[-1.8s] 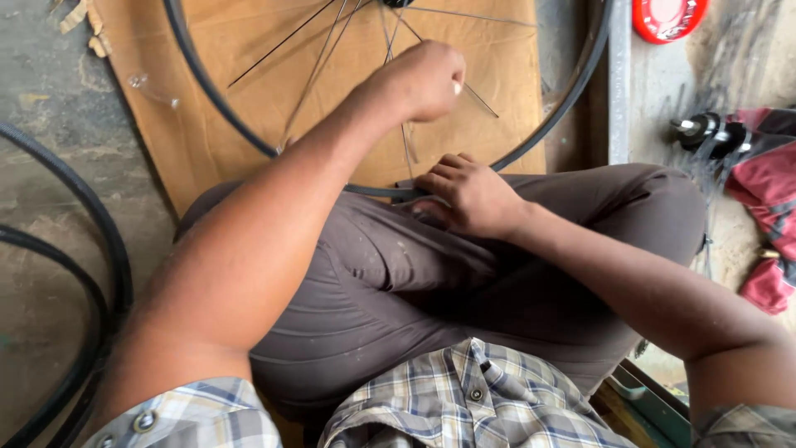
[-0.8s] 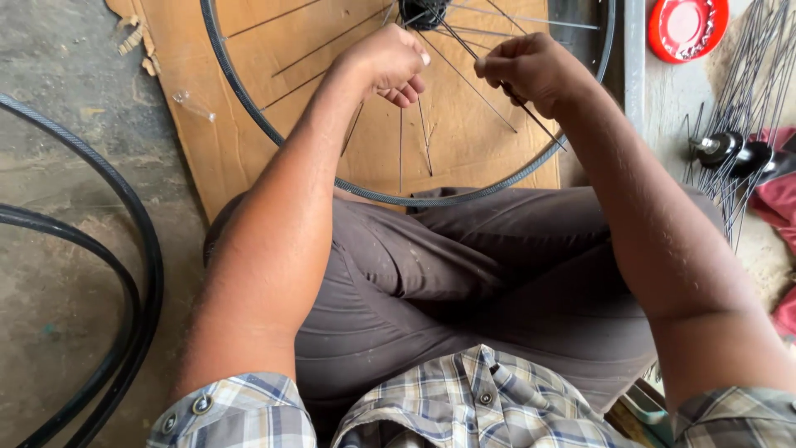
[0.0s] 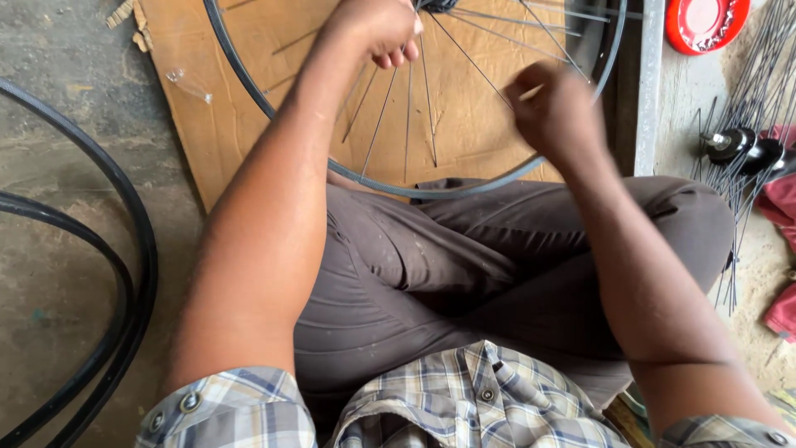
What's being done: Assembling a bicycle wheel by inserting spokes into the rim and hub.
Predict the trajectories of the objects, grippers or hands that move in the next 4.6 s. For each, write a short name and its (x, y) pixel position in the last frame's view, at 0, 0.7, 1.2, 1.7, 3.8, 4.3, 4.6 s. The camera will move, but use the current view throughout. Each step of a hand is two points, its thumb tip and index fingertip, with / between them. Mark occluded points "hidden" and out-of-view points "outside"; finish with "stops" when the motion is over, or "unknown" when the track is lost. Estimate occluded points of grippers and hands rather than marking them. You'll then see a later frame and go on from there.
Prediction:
black spoked bicycle wheel: (425, 25) (414, 13) (415, 7) (413, 6) (357, 18) (362, 17) (363, 16)
left hand: (412, 26)/(414, 45) (432, 35)/(432, 44) (434, 32)/(436, 46) (430, 40)/(435, 48) (497, 99)/(496, 101) (499, 72)/(500, 73) (499, 77)/(494, 68)
right hand: (509, 89)/(519, 77) outside outside unknown

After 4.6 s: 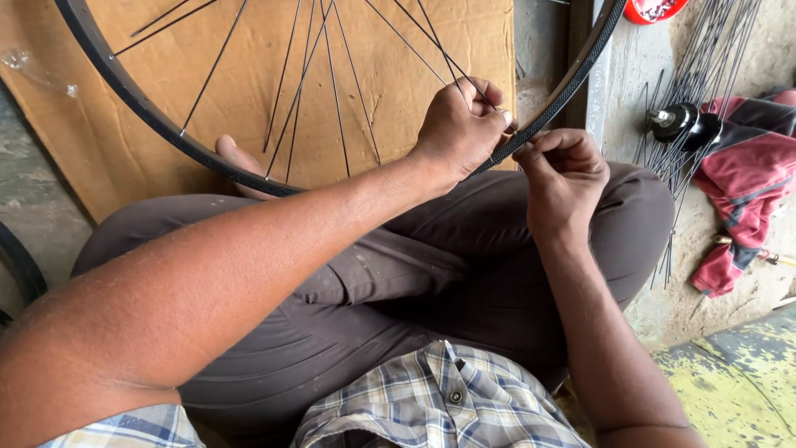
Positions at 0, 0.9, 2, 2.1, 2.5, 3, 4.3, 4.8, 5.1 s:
black spoked bicycle wheel: (346, 37) (347, 20) (415, 32) (417, 32) (422, 36) (410, 29) outside (339, 1) (344, 8)
left hand: (507, 116)/(500, 102) (510, 135)/(498, 112) (462, 146)/(440, 119) (457, 146)/(438, 115) (447, 144)/(432, 117) (449, 151)/(434, 119) (456, 173)/(432, 155) (461, 177)/(438, 158) (457, 180)/(436, 164)
right hand: (525, 144)/(540, 147) (523, 152)/(542, 143) (488, 184)/(498, 170) (486, 181)/(495, 169) (490, 181)/(499, 170) (481, 183)/(492, 173) unknown

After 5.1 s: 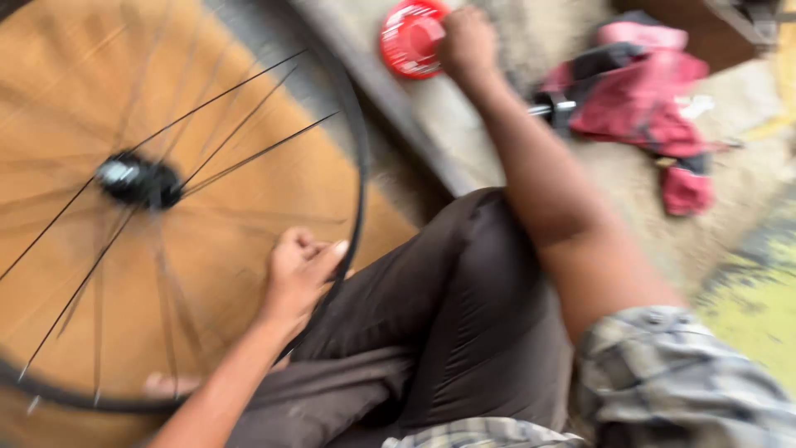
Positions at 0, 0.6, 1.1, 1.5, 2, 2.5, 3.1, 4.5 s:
black spoked bicycle wheel: (143, 183) (225, 181) (221, 180) (216, 179) (211, 177) (229, 191) (259, 180) (146, 211)
small silver spoke nipple: hidden hidden hidden hidden (351, 285) (333, 290) (335, 286) hidden
left hand: (337, 249)/(315, 244) (284, 252)/(283, 258) unknown
right hand: (455, 35)/(452, 35) (413, 23)/(411, 18) (394, 207)/(374, 190) (377, 308)/(367, 300) (361, 297)/(356, 291) (344, 290)/(341, 298) (340, 290)/(340, 298) (362, 270)/(370, 261)

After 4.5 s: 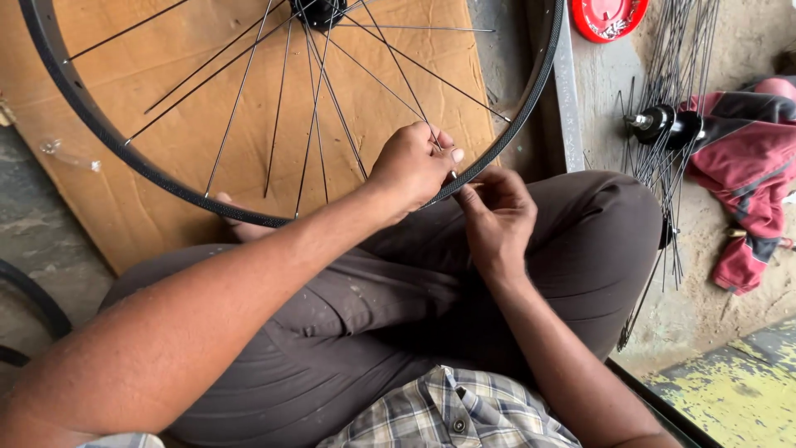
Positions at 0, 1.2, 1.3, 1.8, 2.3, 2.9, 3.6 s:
black spoked bicycle wheel: (313, 31) (323, 3) (319, 1) (300, 15) (335, 15) (340, 26) (325, 9)
left hand: (460, 152)/(452, 149) (464, 142)/(446, 171) (463, 148)/(440, 167) (430, 171)/(412, 190) (369, 94)/(374, 101) (361, 109)/(373, 111) (359, 69)/(362, 87)
right hand: (459, 185)/(469, 180) (461, 174)/(464, 166) (467, 175)/(469, 167) (478, 157)/(474, 126) (407, 214)/(383, 200) (403, 69)/(391, 74) (421, 89)/(412, 70)

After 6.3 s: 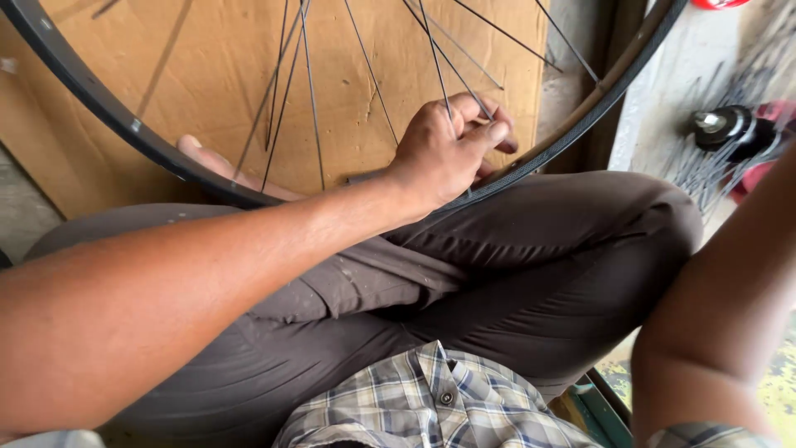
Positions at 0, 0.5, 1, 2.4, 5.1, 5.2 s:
black spoked bicycle wheel: (348, 50) (322, 49) (304, 37) outside (328, 4) (327, 4)
left hand: (507, 121)/(512, 128) (503, 117)/(506, 121) (489, 112)/(492, 117) (500, 144)/(486, 115) (515, 141)/(482, 119) (511, 143)/(481, 121)
right hand: (763, 85)/(753, 70) (538, 160)/(544, 161) (521, 161)/(527, 166) (510, 159)/(512, 154) (784, 45)/(775, 48) (784, 56)/(774, 59)

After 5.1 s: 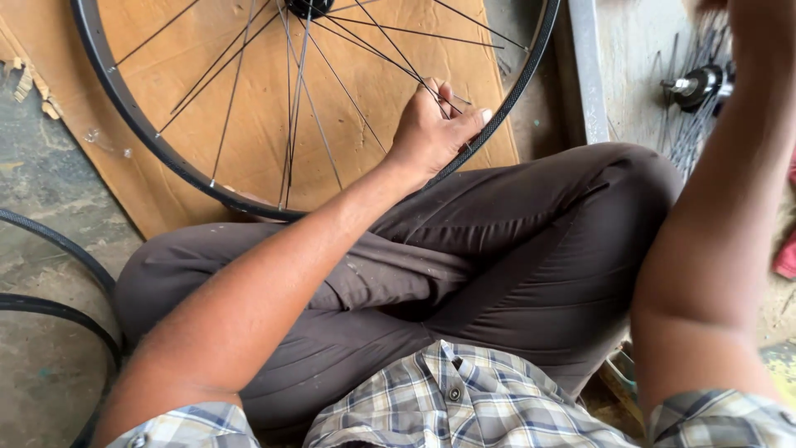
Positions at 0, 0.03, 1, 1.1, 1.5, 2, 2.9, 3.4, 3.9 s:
black spoked bicycle wheel: (311, 25) (310, 25) (289, 8) (289, 11) (290, 50) (324, 97) (316, 61) (314, 24) (308, 19)
left hand: (485, 112)/(455, 100) (483, 114)/(454, 101) (432, 124)/(419, 126) (435, 116)/(422, 118) (453, 58)/(447, 65) (473, 94)/(477, 87) (472, 98)/(464, 116) (469, 101)/(463, 104) (463, 115)/(461, 116)
right hand: outside outside (654, 147)/(640, 140) (633, 140)/(623, 133) (496, 150)/(495, 148) (486, 122)/(496, 135) (470, 129)/(474, 125) (463, 136)/(473, 129) (466, 137)/(476, 119)

